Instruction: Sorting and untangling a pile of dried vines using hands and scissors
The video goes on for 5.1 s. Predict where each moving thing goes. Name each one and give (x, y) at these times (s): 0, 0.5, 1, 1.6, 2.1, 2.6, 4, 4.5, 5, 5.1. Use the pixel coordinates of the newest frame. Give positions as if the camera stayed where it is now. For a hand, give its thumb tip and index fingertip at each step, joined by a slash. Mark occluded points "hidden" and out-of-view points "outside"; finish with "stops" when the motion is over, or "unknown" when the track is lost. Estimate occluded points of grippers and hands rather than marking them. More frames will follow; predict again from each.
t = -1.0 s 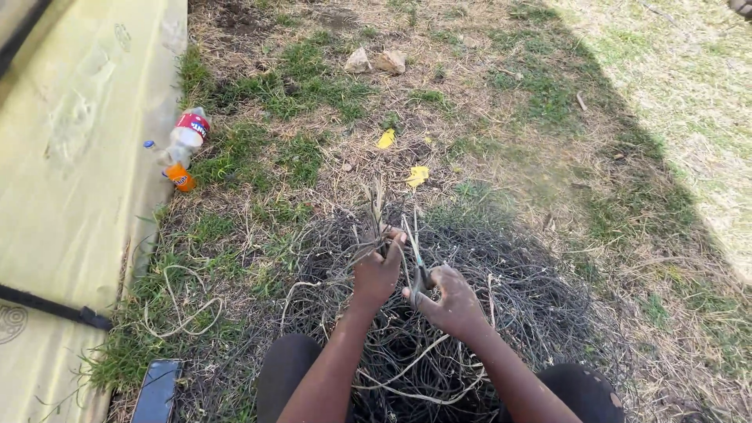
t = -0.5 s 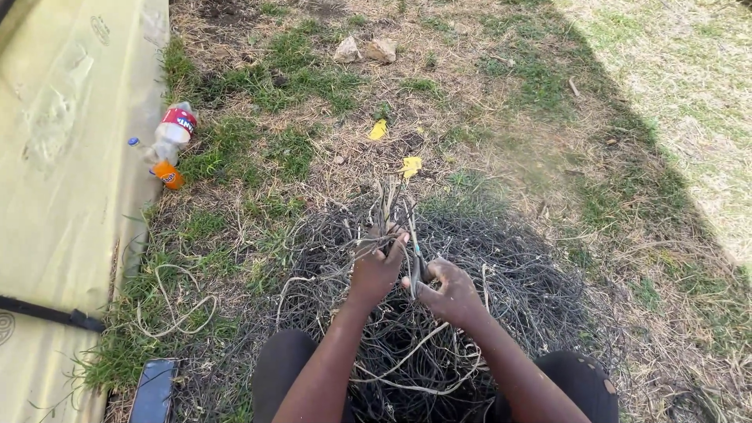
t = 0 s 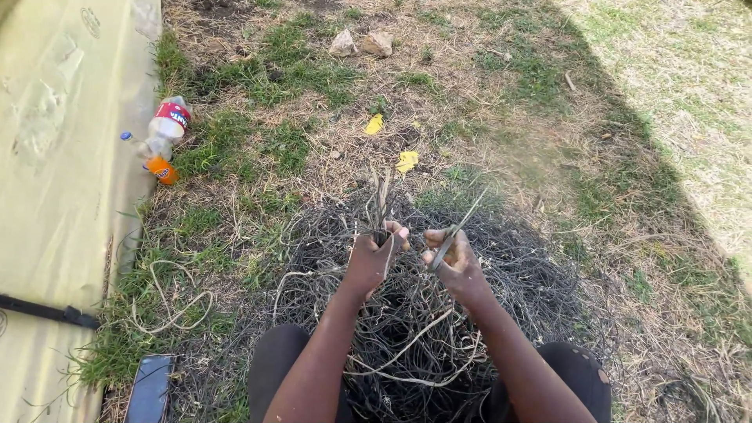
dark-handled scissors: (454, 234) (579, 207) (554, 216) (595, 212) (608, 209) (493, 208) (407, 226) (456, 227) (567, 204) (581, 202)
bundle of dried vine strands: (380, 221) (237, 213) (270, 211) (252, 218) (236, 220) outside (343, 227) (379, 236) (307, 237) (300, 236)
left hand: (404, 232)/(406, 237) (283, 193)/(275, 209) (288, 204)/(293, 192) (269, 207)/(280, 222) (246, 225)/(247, 217) outside (355, 223)/(372, 238) (392, 251)/(409, 252) (307, 219)/(321, 225) (300, 218)/(313, 212)
right hand: (419, 260)/(430, 244) (561, 210)/(557, 214) (522, 213)/(533, 210) (587, 209)/(567, 209) (566, 210)/(565, 214) (472, 220)/(475, 221) (413, 249)/(424, 228) (437, 240)/(447, 223) (532, 229)/(534, 219) (546, 215)/(543, 205)

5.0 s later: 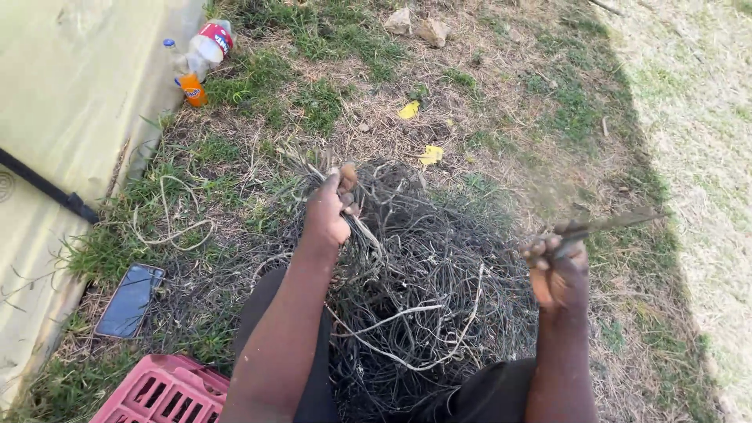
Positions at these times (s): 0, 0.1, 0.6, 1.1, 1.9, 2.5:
dark-handled scissors: (593, 228) (606, 230) (475, 230) (487, 240) (703, 285) (582, 225)
bundle of dried vine strands: (335, 190) (328, 187) (417, 211) (428, 228) (300, 171) (330, 199)
left hand: (339, 173)/(352, 182) (334, 170)/(347, 168) (428, 230)/(423, 249) (433, 247)/(428, 264) (326, 168)/(331, 179) (349, 185)/(352, 196)
right hand: (552, 243)/(557, 234) (567, 233)/(568, 224) (433, 246)/(460, 224) (450, 243)/(471, 231) (659, 265)/(683, 286) (556, 231)/(560, 229)

